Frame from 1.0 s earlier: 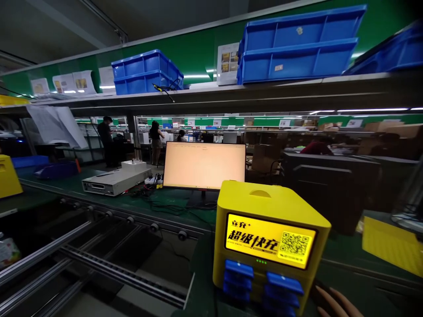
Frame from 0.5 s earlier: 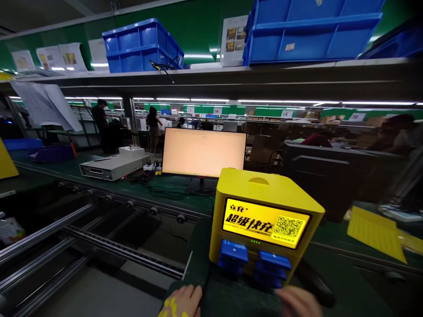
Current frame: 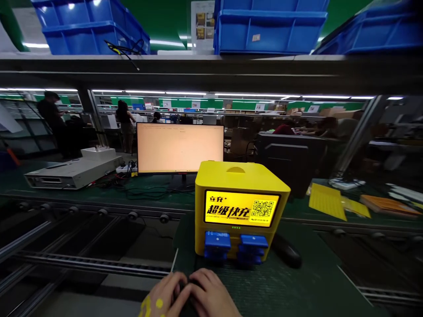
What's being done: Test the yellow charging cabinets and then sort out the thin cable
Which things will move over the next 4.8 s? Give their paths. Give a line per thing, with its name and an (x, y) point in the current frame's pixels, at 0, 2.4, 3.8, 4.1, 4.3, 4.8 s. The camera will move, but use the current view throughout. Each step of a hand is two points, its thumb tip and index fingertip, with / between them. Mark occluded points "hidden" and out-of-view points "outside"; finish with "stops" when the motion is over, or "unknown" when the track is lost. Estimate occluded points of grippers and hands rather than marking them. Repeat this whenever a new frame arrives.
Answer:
yellow charging cabinet: hidden (30, 225) hidden (63, 260) stops
black power cable plug: hidden hidden (156, 245) (139, 217) (135, 217) (132, 219)
right hand: (194, 301)/(185, 288) (179, 299)/(177, 294) (139, 244)/(143, 253) (127, 221)/(126, 223) (126, 220)/(124, 221) (132, 222)/(126, 220)

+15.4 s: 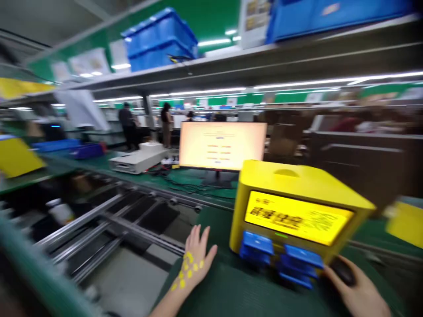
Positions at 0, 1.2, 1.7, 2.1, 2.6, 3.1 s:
yellow charging cabinet: (291, 220) (277, 213) (281, 215) (279, 216) (275, 214) (287, 218)
black computer mouse: (342, 270) (353, 279) stops
left hand: (216, 246)/(209, 229) (253, 248)/(233, 218) (253, 245)/(233, 218) (241, 248)/(236, 229) (240, 247)/(234, 229) (239, 252)/(235, 230)
right hand: (319, 261)/(326, 255) (306, 271)/(318, 250) (307, 273)/(315, 252) (304, 271)/(306, 252) (305, 272)/(306, 252) (306, 274)/(308, 258)

